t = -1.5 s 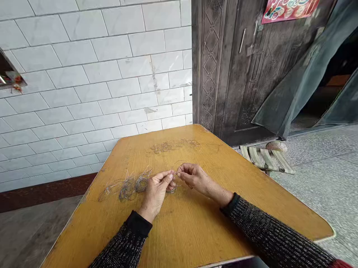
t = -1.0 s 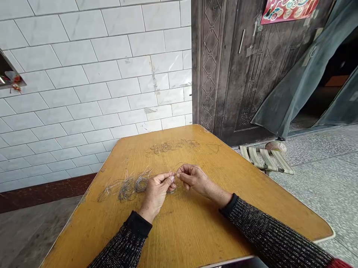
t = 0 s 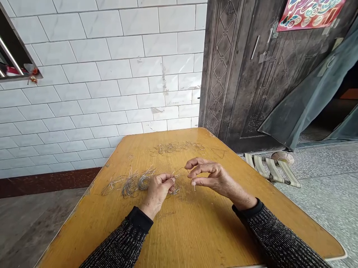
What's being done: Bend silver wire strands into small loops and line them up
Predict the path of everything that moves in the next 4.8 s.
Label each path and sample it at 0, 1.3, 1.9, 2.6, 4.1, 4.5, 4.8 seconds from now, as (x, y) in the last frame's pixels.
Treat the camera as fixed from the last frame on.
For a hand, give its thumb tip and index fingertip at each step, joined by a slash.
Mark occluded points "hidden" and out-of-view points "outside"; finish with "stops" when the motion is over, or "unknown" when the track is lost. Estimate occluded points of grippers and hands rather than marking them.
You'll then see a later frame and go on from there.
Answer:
thin silver wire strand: (180, 173) (192, 203) (189, 205) (183, 187) (180, 183) (178, 180) (178, 175)
left hand: (177, 179)/(177, 183) (190, 204)/(192, 210) (190, 203)/(190, 208) (181, 182)/(181, 187) (179, 180)/(180, 181) (174, 173)/(174, 173) (175, 173)/(174, 173)
right hand: (191, 184)/(191, 180) (193, 193)/(190, 198) (191, 191)/(189, 199) (189, 170)/(188, 158) (183, 195)/(186, 197) (180, 185)/(185, 190) (180, 181)/(184, 186)

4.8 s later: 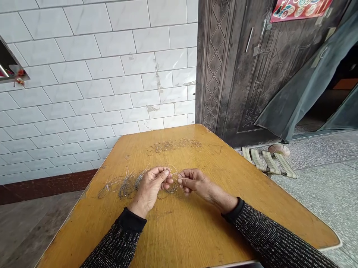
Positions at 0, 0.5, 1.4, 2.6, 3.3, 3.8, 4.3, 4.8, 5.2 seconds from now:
left hand: (170, 172)/(170, 172) (171, 173)/(170, 172) (174, 174)/(173, 177) (177, 178)/(173, 179) (174, 177)/(170, 178) (169, 172)/(167, 173) (175, 177)/(170, 176) (177, 180)/(173, 180) (171, 176)/(165, 175)
right hand: (176, 180)/(181, 184) (177, 175)/(182, 181) (176, 175)/(177, 173) (177, 179)/(182, 185) (175, 178)/(174, 180) (176, 177)/(179, 178) (177, 176)/(179, 180) (175, 180)/(179, 183) (173, 182)/(173, 181)

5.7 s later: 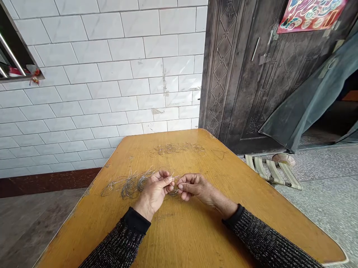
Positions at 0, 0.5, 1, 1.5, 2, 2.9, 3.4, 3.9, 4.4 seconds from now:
thin silver wire strand: (176, 181) (180, 185) (180, 185) (181, 185) (178, 186) (181, 183) (179, 186) stops
left hand: (174, 179)/(168, 176) (180, 183)/(175, 179) (177, 179)/(175, 176) (176, 181)/(174, 168) (179, 182)/(173, 175) (178, 187)/(180, 188) (181, 188)/(179, 191) (182, 188)/(181, 192) (185, 192)/(181, 194)
right hand: (177, 186)/(178, 188) (180, 179)/(183, 183) (180, 179)/(183, 184) (181, 177)/(185, 184) (177, 186)/(178, 183) (182, 178)/(187, 179) (185, 180)/(185, 172) (185, 186)/(182, 191) (185, 186)/(183, 190)

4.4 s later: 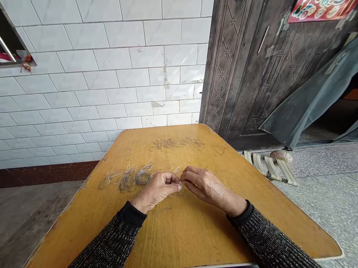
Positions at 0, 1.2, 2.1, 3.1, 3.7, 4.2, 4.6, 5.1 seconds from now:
thin silver wire strand: (181, 182) (180, 180) (177, 179) stops
left hand: (184, 187)/(180, 188) (177, 181)/(175, 187) (174, 172)/(175, 179) (177, 176)/(175, 181) (180, 177)/(179, 183) (176, 172)/(175, 176) (178, 174)/(176, 171) (179, 175)/(175, 175)
right hand: (184, 181)/(182, 184) (186, 179)/(186, 184) (183, 177)/(181, 181) (183, 168)/(183, 174) (185, 165)/(183, 177) (180, 174)/(180, 178) stops

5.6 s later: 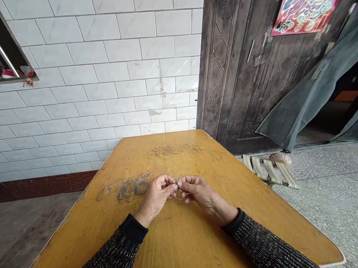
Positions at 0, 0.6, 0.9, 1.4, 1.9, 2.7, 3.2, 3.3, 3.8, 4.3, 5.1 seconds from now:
left hand: (179, 185)/(175, 186) (176, 182)/(174, 185) (177, 185)/(176, 188) (174, 183)/(175, 181) (175, 184)/(174, 183) (175, 186)/(175, 181) (175, 188)/(170, 184) (175, 188)/(170, 185) (168, 178)/(168, 184) (169, 179)/(169, 179) (168, 179)/(167, 184)
right hand: (177, 183)/(179, 189) (176, 182)/(180, 189) (176, 183)/(180, 190) (176, 183)/(183, 189) (177, 183)/(181, 192) (175, 185)/(182, 192) (176, 189)/(183, 195) stops

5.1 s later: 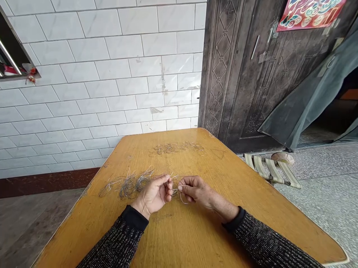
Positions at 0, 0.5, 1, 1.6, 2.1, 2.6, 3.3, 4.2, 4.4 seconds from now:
thin silver wire strand: (177, 186) (176, 189) (179, 178) (178, 181) (177, 180) (175, 178) (178, 182) (173, 177) (173, 178)
left hand: (170, 176)/(169, 181) (170, 180)/(167, 185) (181, 185)/(179, 185) (176, 183)/(174, 180) (174, 177)/(175, 181) (170, 174)/(173, 175) (175, 180)/(176, 177) (168, 174)/(167, 172) (166, 173)/(164, 171)
right hand: (176, 187)/(183, 193) (175, 191)/(182, 197) (181, 176)/(183, 184) (180, 178)/(182, 185) (180, 179)/(180, 185) (182, 180)/(179, 183) (177, 181)/(185, 188) (180, 175)/(178, 182) (178, 179)/(182, 185)

